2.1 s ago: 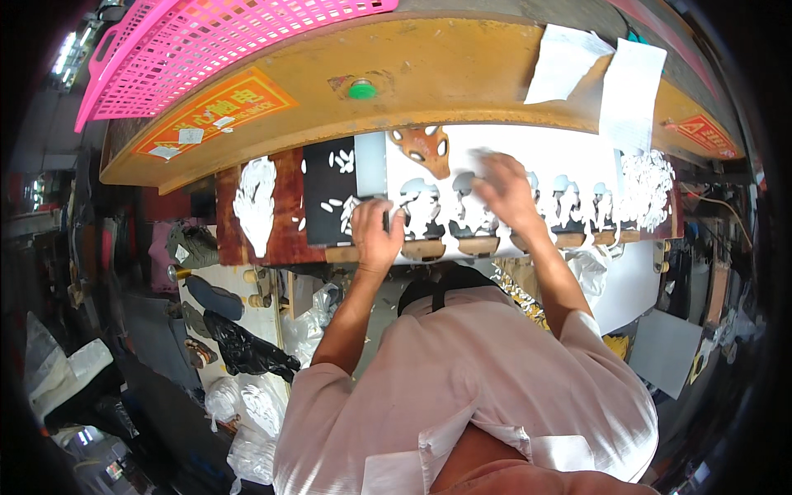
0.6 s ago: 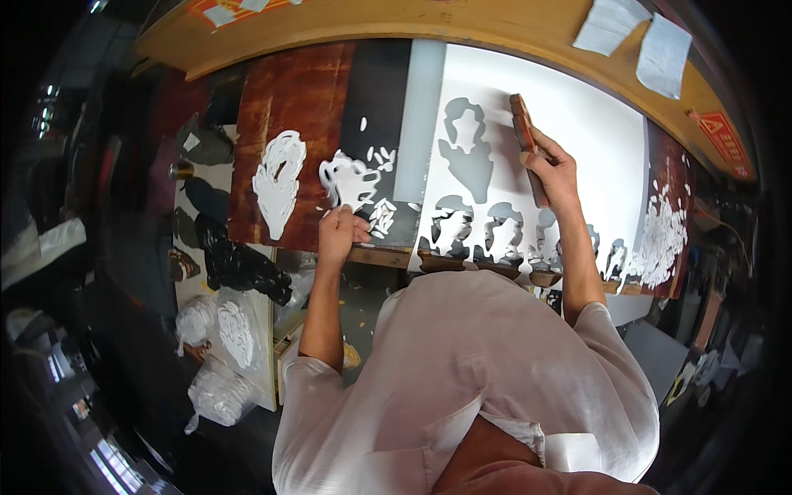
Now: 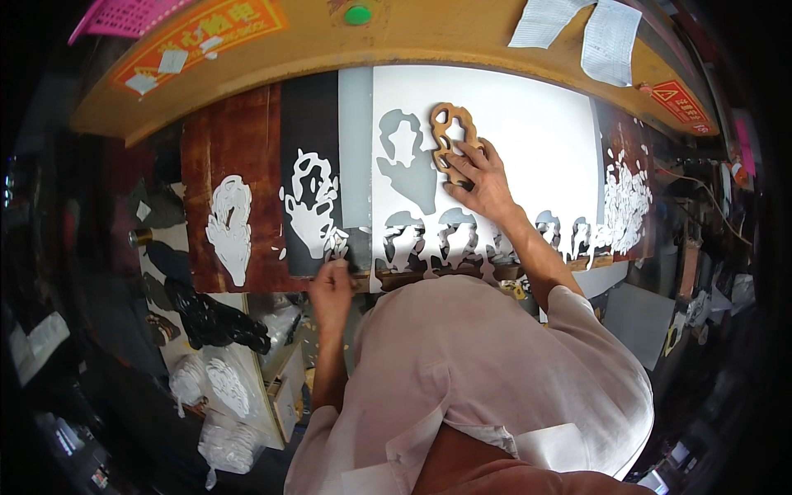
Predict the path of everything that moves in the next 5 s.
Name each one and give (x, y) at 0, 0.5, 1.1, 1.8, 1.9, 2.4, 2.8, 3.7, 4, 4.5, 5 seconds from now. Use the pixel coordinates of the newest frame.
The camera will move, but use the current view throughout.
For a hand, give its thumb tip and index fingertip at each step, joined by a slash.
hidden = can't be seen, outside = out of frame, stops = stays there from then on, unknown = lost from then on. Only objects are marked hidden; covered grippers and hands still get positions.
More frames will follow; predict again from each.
brown wooden cutting die: (457, 146) (445, 138) (448, 131) (465, 141) (456, 148) (456, 148) (456, 148) (456, 148) (448, 173) (522, 194) (499, 229)
large white sheet: (493, 171) (512, 223) (501, 217) (489, 204) (491, 212) (498, 247) (483, 262) (496, 305) (489, 308) stops
red-brown sliding press board: (439, 176) (466, 220) (447, 218) (440, 209) (443, 214) (464, 257) (458, 268) (464, 299) (454, 304) stops
left hand: (342, 261)/(349, 267) (423, 252)/(417, 247) (424, 252)/(420, 248) (422, 252)/(421, 254) (421, 251)/(419, 252) (412, 239)/(409, 236) (411, 243)/(408, 242) (414, 307)/(416, 305) (444, 302)/(446, 301) (463, 315)/(461, 311) (463, 313)/(460, 310)
right hand: (451, 186)/(452, 156) (472, 202)/(482, 175) (455, 185)/(463, 156) (487, 173)/(490, 156) (507, 176)/(511, 161) (613, 249)/(624, 237) (527, 263)/(531, 250) (492, 298)/(507, 278) (456, 303)/(457, 284) (514, 323)/(520, 304) (493, 316)/(494, 306)

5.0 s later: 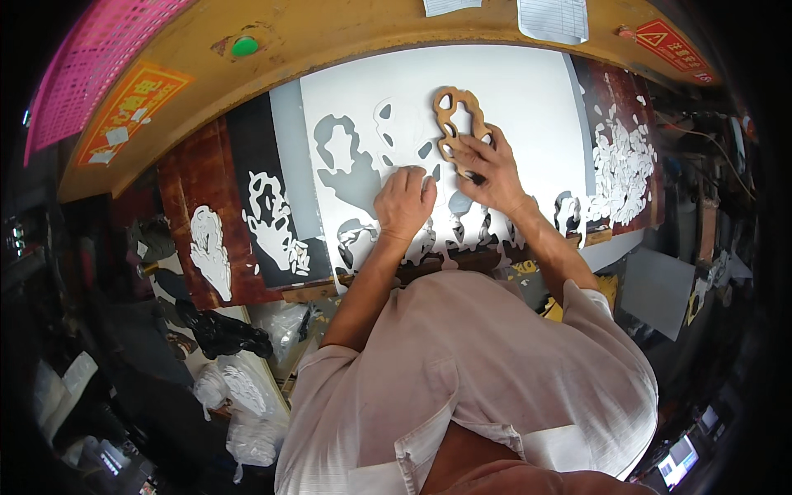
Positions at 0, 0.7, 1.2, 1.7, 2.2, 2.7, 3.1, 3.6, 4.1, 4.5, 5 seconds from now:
brown wooden cutting die: (463, 130) (470, 140) (466, 145) (462, 149) (457, 154) (508, 169) (527, 177) (545, 167) (515, 173) (521, 192) hidden
large white sheet: (448, 146) (453, 156) (441, 146) (451, 144) (455, 189) (455, 189) (455, 189) (455, 189) (455, 189) (464, 210) (441, 268)
red-brown sliding press board: (408, 158) (437, 173) (425, 166) (438, 165) (433, 205) (433, 205) (433, 205) (433, 205) (433, 205) (446, 225) (432, 274)
left hand: (429, 178)/(422, 171) (446, 193)/(442, 190) (436, 160)/(429, 163) (442, 172)/(435, 175) (455, 181)/(451, 187) (484, 229)/(478, 212) (480, 226)/(475, 212) (479, 218)/(473, 205) (478, 216)/(471, 204) (470, 213)/(461, 210) (489, 278)/(482, 274)
right hand: (468, 175)/(459, 152) (561, 142)/(574, 131) (494, 161)/(498, 158) (504, 168)/(504, 168) (457, 191)/(451, 162) (514, 186)/(508, 161) (523, 210)/(522, 183) (540, 199)/(541, 175) (512, 205)/(510, 183) (571, 220)/(569, 211) (590, 251)/(610, 226)

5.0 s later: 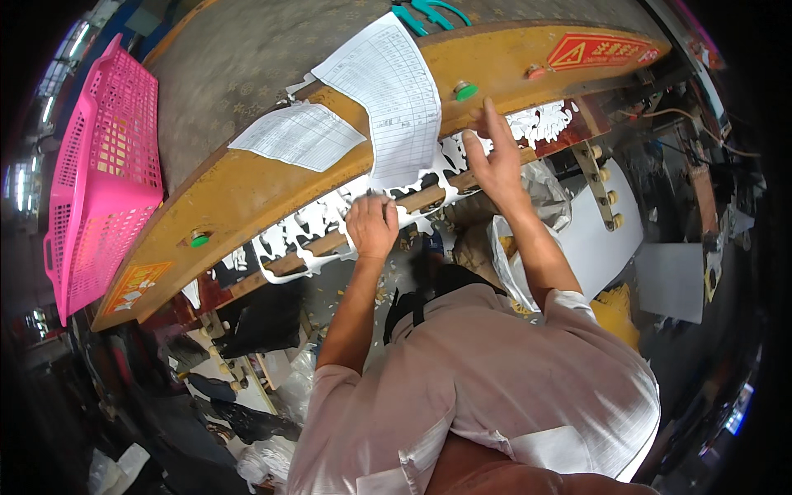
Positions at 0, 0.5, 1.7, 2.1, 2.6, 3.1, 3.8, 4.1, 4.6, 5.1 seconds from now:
brown wooden cutting die: hidden hidden (427, 211) (462, 186) (460, 183) (455, 184) hidden hidden hidden (492, 278)
large white sheet: (340, 208) (344, 212) (368, 240) (368, 240) (368, 240) (368, 240) (407, 294) (385, 307) (400, 303) (402, 316)
red-brown sliding press board: (346, 220) (350, 219) (366, 246) (366, 246) (366, 246) (366, 246) (411, 282) (394, 297) (403, 294) (401, 310)
left hand: (392, 204)/(384, 202) (389, 202)/(379, 203) (429, 268)/(427, 270) (434, 265)/(427, 264) (426, 259)/(425, 250) (422, 259)/(424, 249) (446, 319)/(446, 311) (442, 308)/(436, 305) (443, 305)/(434, 304) (479, 340)/(475, 337)
right hand: (467, 135)/(482, 103) (437, 186)/(436, 175) (431, 234)/(424, 198) (465, 197)/(459, 166) (457, 208)/(457, 184) (456, 214)/(459, 186) (505, 275)/(519, 245) (484, 291)/(495, 263) (489, 289)/(487, 283) (490, 299)/(499, 273)

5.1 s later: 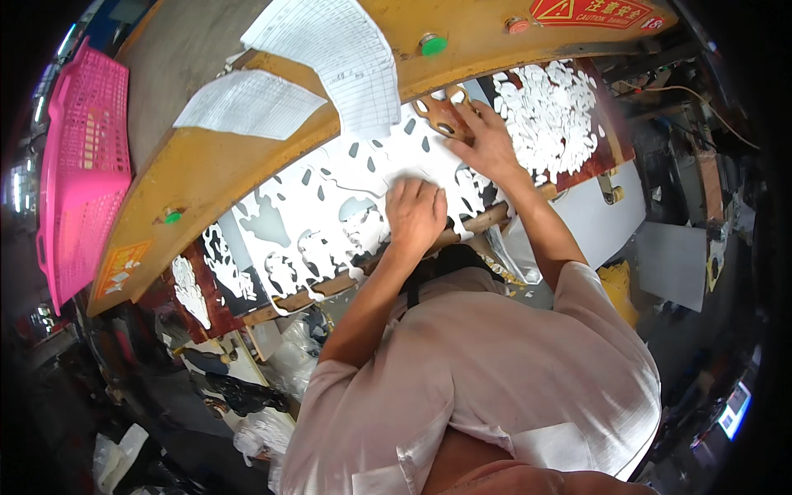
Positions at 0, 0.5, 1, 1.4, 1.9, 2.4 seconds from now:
brown wooden cutting die: (448, 115) (446, 83) (552, 127) (551, 124) (481, 89) (481, 88)
large white sheet: (353, 179) (354, 162) stops
left hand: (440, 195)/(435, 192) (450, 172)/(453, 164) (444, 173)/(450, 163) (438, 177)/(446, 164) (436, 186)/(442, 170) (455, 196)/(454, 198)
right hand: (451, 144)/(457, 110) (461, 106)/(462, 88) (589, 128)/(558, 122) (581, 126)/(558, 120) (483, 126)/(479, 94) (457, 135)/(442, 123)

